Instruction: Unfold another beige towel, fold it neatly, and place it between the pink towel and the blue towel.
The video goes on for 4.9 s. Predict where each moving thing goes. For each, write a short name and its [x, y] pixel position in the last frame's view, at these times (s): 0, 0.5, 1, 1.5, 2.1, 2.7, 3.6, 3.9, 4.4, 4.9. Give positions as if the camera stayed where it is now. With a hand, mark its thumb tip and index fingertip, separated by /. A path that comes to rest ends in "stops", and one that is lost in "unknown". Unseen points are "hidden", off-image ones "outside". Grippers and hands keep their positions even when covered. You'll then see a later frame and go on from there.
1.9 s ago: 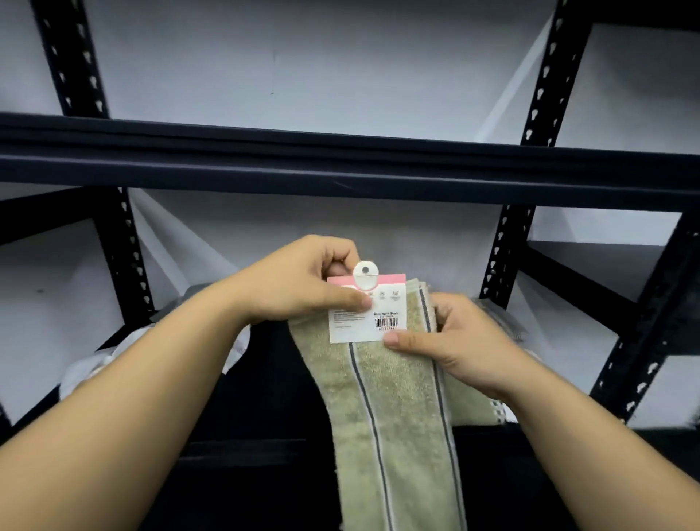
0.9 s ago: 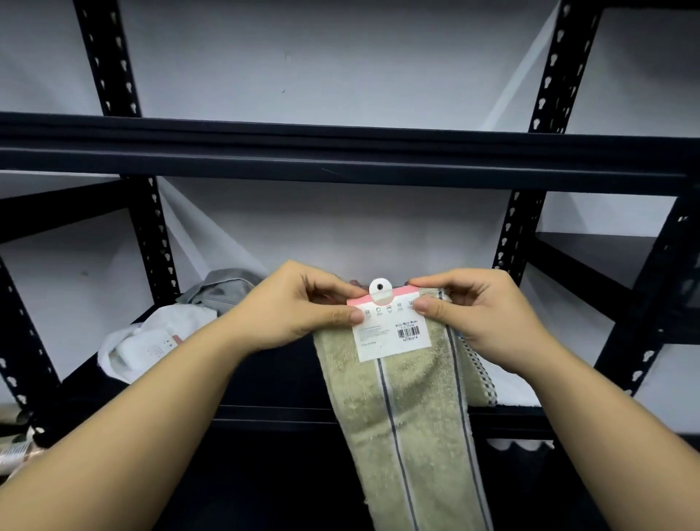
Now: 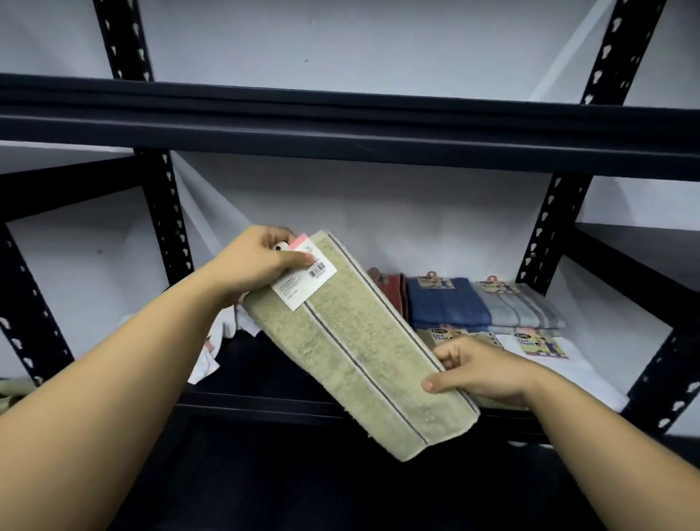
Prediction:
beige striped face towel: [361, 345] [325, 375] [320, 364] [328, 362] [313, 358] [312, 358] [316, 356] stops
left hand: [314, 258]/[308, 261] [249, 340]/[233, 335] [249, 339]/[237, 335] [314, 351]/[308, 347] [389, 376]/[386, 376] [395, 386]/[390, 382] [346, 387]/[346, 378] [321, 394]/[323, 373] [310, 389]/[310, 382] [282, 387]/[278, 382]
right hand: [424, 389]/[419, 383] [391, 337]/[393, 335] [382, 335]/[389, 328] [395, 348]/[402, 346] [399, 388]/[407, 385] [392, 387]/[395, 369] [359, 386]/[362, 378] [364, 387]/[372, 381] [368, 393]/[374, 388] [374, 391]/[380, 389]

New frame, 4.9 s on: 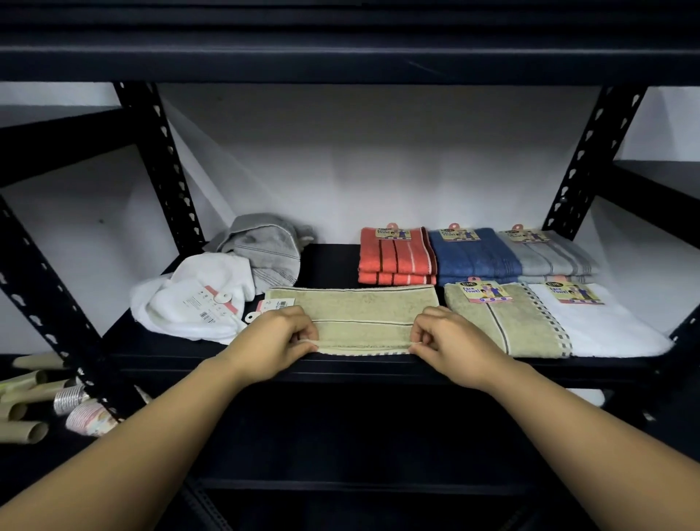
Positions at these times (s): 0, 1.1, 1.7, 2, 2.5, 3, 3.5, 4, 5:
beige striped face towel: [350, 321] [342, 321] [347, 325] [351, 325] [354, 323] [362, 319] [391, 312] [349, 318] [334, 318]
left hand: [315, 349]/[312, 343] [297, 306]/[301, 297] [312, 309]/[301, 282] [322, 309]/[304, 284] [347, 325]/[358, 306] [355, 325]/[373, 302] [389, 331]/[398, 313] [300, 330]/[309, 305] [293, 312]/[298, 290]
right hand: [410, 348]/[417, 345] [360, 314]/[364, 295] [387, 311]/[409, 287] [403, 315]/[425, 311] [407, 320]/[412, 287] [417, 299]/[417, 281] [437, 273]/[428, 260] [351, 287]/[340, 275] [323, 320]/[331, 294]

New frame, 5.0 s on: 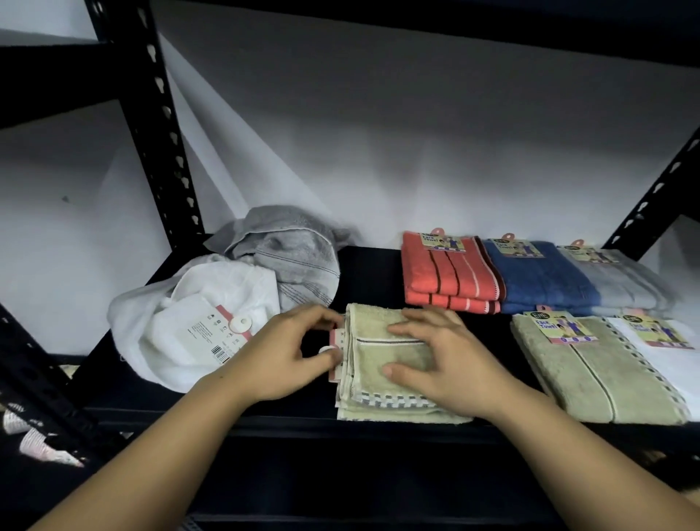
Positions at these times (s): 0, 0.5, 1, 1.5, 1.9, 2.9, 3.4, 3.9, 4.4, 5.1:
beige striped face towel: [394, 361] [398, 363] [404, 360] [404, 361] [402, 358] [405, 345] [407, 347] [404, 350] [406, 349] [398, 356]
left hand: [339, 350]/[343, 319] [377, 356]/[376, 308] [411, 394]/[413, 386] [377, 370]/[397, 382] [396, 383]/[405, 371] [434, 385]/[435, 373] [429, 377]/[427, 378] [435, 375]/[433, 377] [440, 396]/[430, 388] [400, 403]/[401, 387]
right hand: [383, 367]/[384, 326] [408, 357]/[404, 323] [444, 411]/[443, 387] [457, 387]/[449, 382] [472, 394]/[462, 375] [462, 402]/[453, 390] [451, 405]/[453, 379] [446, 401]/[453, 375] [461, 397]/[464, 373] [433, 398]/[432, 392]

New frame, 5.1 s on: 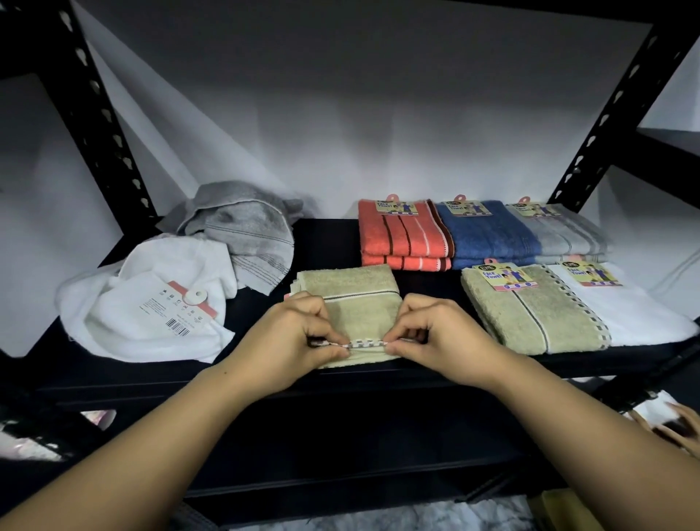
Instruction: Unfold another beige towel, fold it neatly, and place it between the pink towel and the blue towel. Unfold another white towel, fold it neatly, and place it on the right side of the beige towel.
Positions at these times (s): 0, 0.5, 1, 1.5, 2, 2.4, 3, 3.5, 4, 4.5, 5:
beige striped face towel: [350, 312] [346, 314] [341, 318] [348, 324] [371, 291] [430, 269] [504, 270] [535, 303] [524, 304] [520, 308] [546, 288]
left hand: [352, 354]/[353, 340] [326, 290]/[326, 263] [336, 301]/[318, 269] [319, 302]/[319, 275] [360, 259]/[359, 229] [398, 212]/[405, 209] [494, 212]/[493, 207] [505, 259]/[501, 261] [485, 264]/[464, 264] [551, 323]/[492, 259] [464, 314]/[430, 264]
right hand: [384, 348]/[384, 343] [355, 284]/[349, 264] [349, 306]/[349, 285] [365, 317]/[354, 314] [351, 357]/[373, 271] [445, 249]/[448, 236] [558, 228]/[547, 231] [562, 264]/[570, 257] [549, 264]/[563, 248] [533, 278]/[543, 253] [464, 274]/[467, 250]

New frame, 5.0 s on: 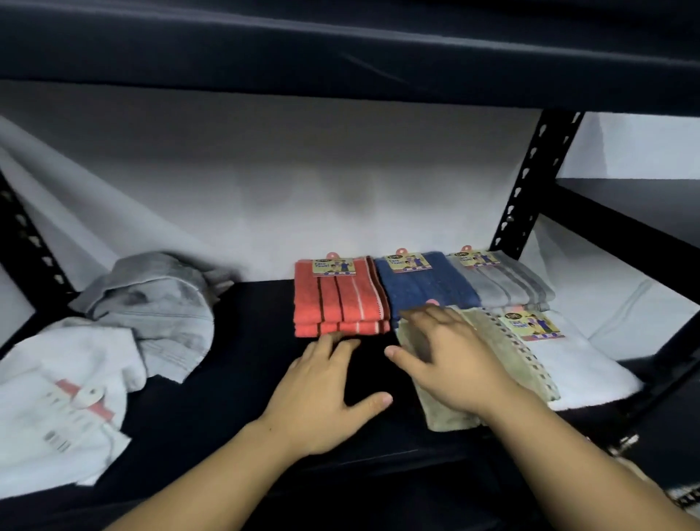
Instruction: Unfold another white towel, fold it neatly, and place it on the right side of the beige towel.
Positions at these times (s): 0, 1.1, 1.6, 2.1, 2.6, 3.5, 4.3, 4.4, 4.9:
beige striped face towel: [481, 353] [473, 366] stops
white face towel: [60, 407] [103, 401] [259, 377] [332, 367] [337, 385] [312, 417] [275, 359] [270, 357] [284, 319]
left hand: [390, 395]/[360, 333] [121, 408]/[95, 403] [265, 332]/[236, 354] [309, 300]/[301, 294] [288, 289]/[308, 286] [335, 304]/[316, 295] [237, 229]/[214, 244] [179, 220]/[152, 238] [132, 274]/[129, 284]
right hand: [390, 348]/[400, 314] [278, 400]/[289, 359] [263, 388]/[270, 381] [417, 289]/[408, 272] [431, 305]/[397, 279] [296, 380]/[285, 342] [309, 372]/[332, 360] [352, 389]/[379, 386] [399, 296]/[406, 299]

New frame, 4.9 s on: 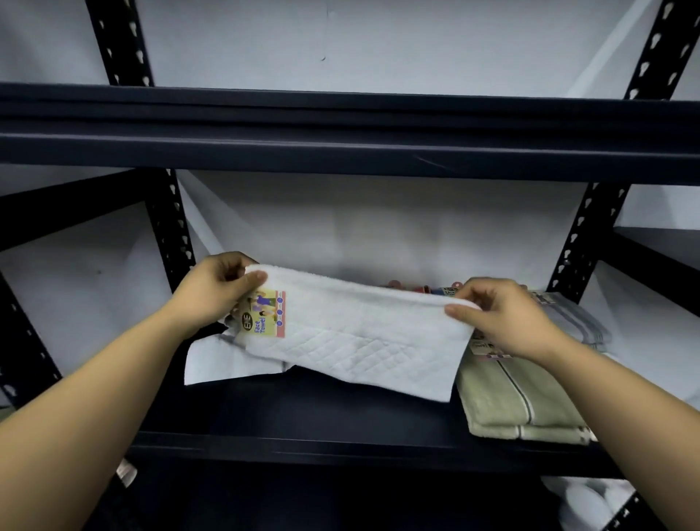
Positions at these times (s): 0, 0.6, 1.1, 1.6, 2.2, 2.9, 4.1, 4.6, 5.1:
white face towel: [350, 331] [344, 396] [331, 402] [339, 406] [336, 404] [335, 400] [315, 396] [320, 395] [329, 398]
left hand: [263, 275]/[260, 282] [298, 381]/[294, 369] [297, 393]/[285, 348] [274, 362]/[269, 354] [261, 350]/[257, 354] [257, 350]/[253, 353] [266, 361]/[257, 352] [283, 379]/[270, 342] [285, 377]/[272, 341]
right hand: [447, 310]/[453, 312] [375, 389]/[379, 372] [358, 404]/[366, 371] [404, 372]/[403, 370] [396, 361]/[408, 363] [408, 352]/[420, 352] [346, 371]/[375, 350] [342, 384]/[378, 353] [401, 391]/[417, 393]

